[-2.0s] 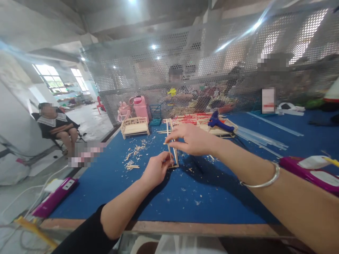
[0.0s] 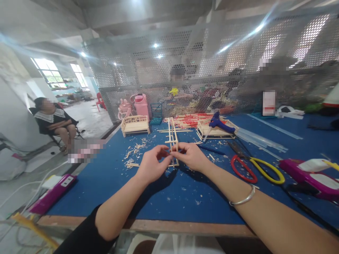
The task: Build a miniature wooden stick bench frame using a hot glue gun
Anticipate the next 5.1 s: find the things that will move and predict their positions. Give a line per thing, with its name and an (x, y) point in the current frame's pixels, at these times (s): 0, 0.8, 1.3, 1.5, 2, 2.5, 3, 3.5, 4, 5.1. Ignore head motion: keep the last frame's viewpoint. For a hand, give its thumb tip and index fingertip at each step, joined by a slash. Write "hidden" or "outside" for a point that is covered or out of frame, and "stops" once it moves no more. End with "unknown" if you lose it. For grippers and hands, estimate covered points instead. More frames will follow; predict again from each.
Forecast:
left hand: (172, 156)/(170, 152) (174, 138)/(168, 138) (176, 143)/(169, 137) (177, 143)/(170, 137) (178, 143)/(174, 138) (176, 142)/(173, 139) stops
right hand: (171, 153)/(172, 156) (171, 153)/(169, 152) (172, 162)/(173, 162) (172, 163)/(174, 163) (174, 163)/(174, 164) stops

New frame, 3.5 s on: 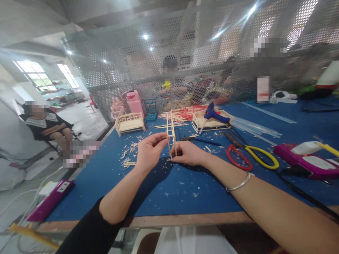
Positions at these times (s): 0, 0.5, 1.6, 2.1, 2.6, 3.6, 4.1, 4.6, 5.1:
wooden stick frame: (171, 133) (171, 133) (170, 133) (171, 133) (171, 134) (171, 133) (177, 133) (183, 134) (171, 133)
left hand: (170, 140)/(167, 135) (170, 140)/(167, 135) (170, 138)/(167, 135) (171, 142)/(166, 129) (172, 147)/(171, 146) (171, 145)/(168, 143) (172, 146)/(168, 144) (175, 148)/(171, 147) (176, 149)/(170, 148)
right hand: (173, 160)/(172, 159) (173, 159)/(173, 161) (173, 159)/(172, 161) (173, 160)/(173, 162) (182, 155)/(173, 149) (174, 158)/(168, 156) (190, 148)/(181, 130) (184, 150)/(178, 133) (182, 149)/(172, 135)

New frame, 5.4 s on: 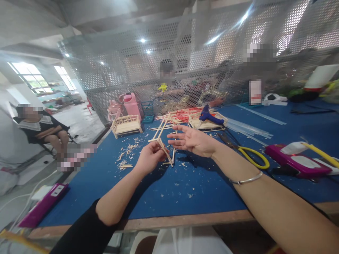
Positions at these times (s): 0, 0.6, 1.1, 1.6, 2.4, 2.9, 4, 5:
single wooden stick: (166, 153) (164, 151) (167, 152) (172, 157) (175, 146) (177, 152) (170, 149) (165, 149)
left hand: (170, 151)/(165, 149) (167, 146)/(162, 146) (171, 151)/(167, 151) (175, 156)/(172, 158) (170, 161)/(173, 155) (169, 161)/(170, 162) (167, 163)/(171, 151) (163, 141)/(165, 137)
right hand: (183, 149)/(173, 129) (169, 154)/(174, 158) (181, 155)/(176, 149) (177, 165)/(176, 167) (174, 156)/(173, 160) (175, 162)/(172, 164) (168, 158)/(170, 162) (167, 157)/(169, 160)

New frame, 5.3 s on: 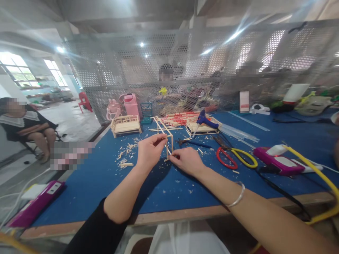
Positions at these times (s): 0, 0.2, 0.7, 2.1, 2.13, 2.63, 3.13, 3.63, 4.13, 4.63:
single wooden stick: (167, 148) (167, 147) (167, 148) (167, 147) (167, 147) (168, 148) (168, 148) (168, 149) (177, 171) (177, 171)
left hand: (165, 139)/(167, 136) (166, 139)/(167, 136) (166, 141)/(166, 136) (165, 145)/(167, 136) (165, 145)/(167, 136) (166, 145)/(167, 136) (164, 146)/(167, 136) (164, 145)/(168, 137) (159, 148)/(156, 131) (162, 162)/(163, 162)
right hand: (171, 154)/(172, 159) (182, 147)/(179, 150) (174, 154)/(170, 148) (167, 161)/(167, 159) (166, 161)/(167, 159) (167, 161)/(168, 161) (171, 161)/(169, 161) (181, 156)/(171, 150) (196, 136)/(190, 132) (202, 124)/(206, 118)

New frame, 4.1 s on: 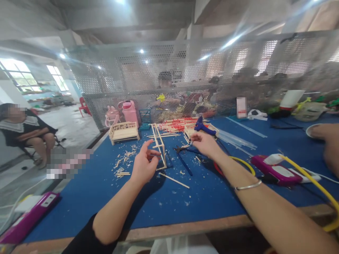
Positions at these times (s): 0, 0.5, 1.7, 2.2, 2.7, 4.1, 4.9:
wooden stick frame: (159, 144) (159, 144) (160, 143) (162, 143) (160, 143) (159, 150) (152, 147)
blue hot glue gun: (203, 126) (201, 126) hidden hidden (243, 188) (180, 142) (186, 143)
left hand: (157, 157)/(153, 140) (160, 171)/(161, 171) (160, 158)/(168, 154) (160, 157)/(165, 153) (168, 166)/(173, 160) (144, 153)/(144, 155) (149, 145)/(144, 148)
right hand: (194, 144)/(188, 139) (200, 131)/(204, 125) unknown

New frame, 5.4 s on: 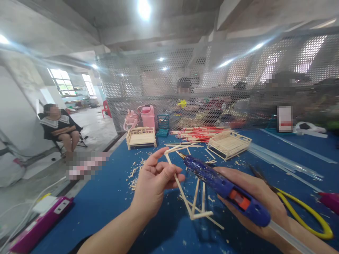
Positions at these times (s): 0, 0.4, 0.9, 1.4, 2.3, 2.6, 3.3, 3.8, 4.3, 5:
wooden stick frame: (186, 176) (187, 178) (188, 179) (188, 180) (173, 157) (174, 158) (174, 157) (173, 158) (171, 157) (172, 162)
blue hot glue gun: (225, 188) (228, 189) (227, 190) (228, 190) (217, 180) (215, 181) (214, 180) (216, 183) (241, 146) (238, 149)
left hand: (178, 164)/(167, 150) (180, 165)/(168, 152) (181, 165)/(170, 152) (181, 165)/(171, 152) (179, 169)/(175, 150) (182, 170)/(177, 151) (180, 169)/(176, 151) (179, 167)/(174, 150) (172, 161)/(167, 146) (176, 164)/(170, 148)
right hand: (219, 195)/(214, 172) (222, 194)/(217, 172) (220, 194)/(220, 169) (222, 196)/(220, 173) (224, 189)/(221, 194) (221, 189)/(220, 196) (219, 191)/(209, 184) (222, 193)/(210, 184) (241, 155)/(232, 148) (209, 183)/(215, 187)

